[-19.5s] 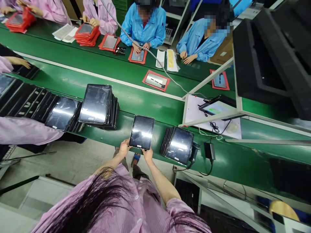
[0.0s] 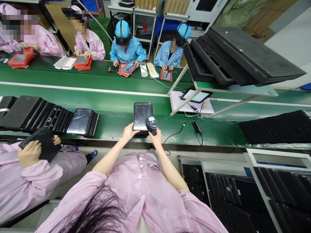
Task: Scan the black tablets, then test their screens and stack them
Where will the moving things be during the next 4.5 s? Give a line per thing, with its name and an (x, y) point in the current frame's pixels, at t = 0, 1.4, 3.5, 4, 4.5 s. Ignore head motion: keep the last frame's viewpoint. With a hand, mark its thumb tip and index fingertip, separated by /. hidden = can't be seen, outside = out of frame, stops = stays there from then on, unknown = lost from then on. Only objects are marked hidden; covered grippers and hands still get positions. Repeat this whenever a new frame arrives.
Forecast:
handheld barcode scanner: (152, 125) (163, 123) (177, 129) stops
left hand: (138, 131)/(136, 124) (135, 124)/(134, 122) unknown
right hand: (149, 132)/(153, 127) (160, 129)/(162, 126) (148, 117)/(152, 109) (147, 132)/(152, 119) (148, 129)/(152, 119)

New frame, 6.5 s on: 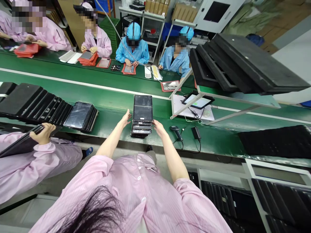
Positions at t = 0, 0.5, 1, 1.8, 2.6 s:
right hand: (152, 120)/(150, 119) (149, 116)/(149, 113) (147, 122)/(150, 114) (144, 129)/(150, 118) (144, 130)/(150, 121)

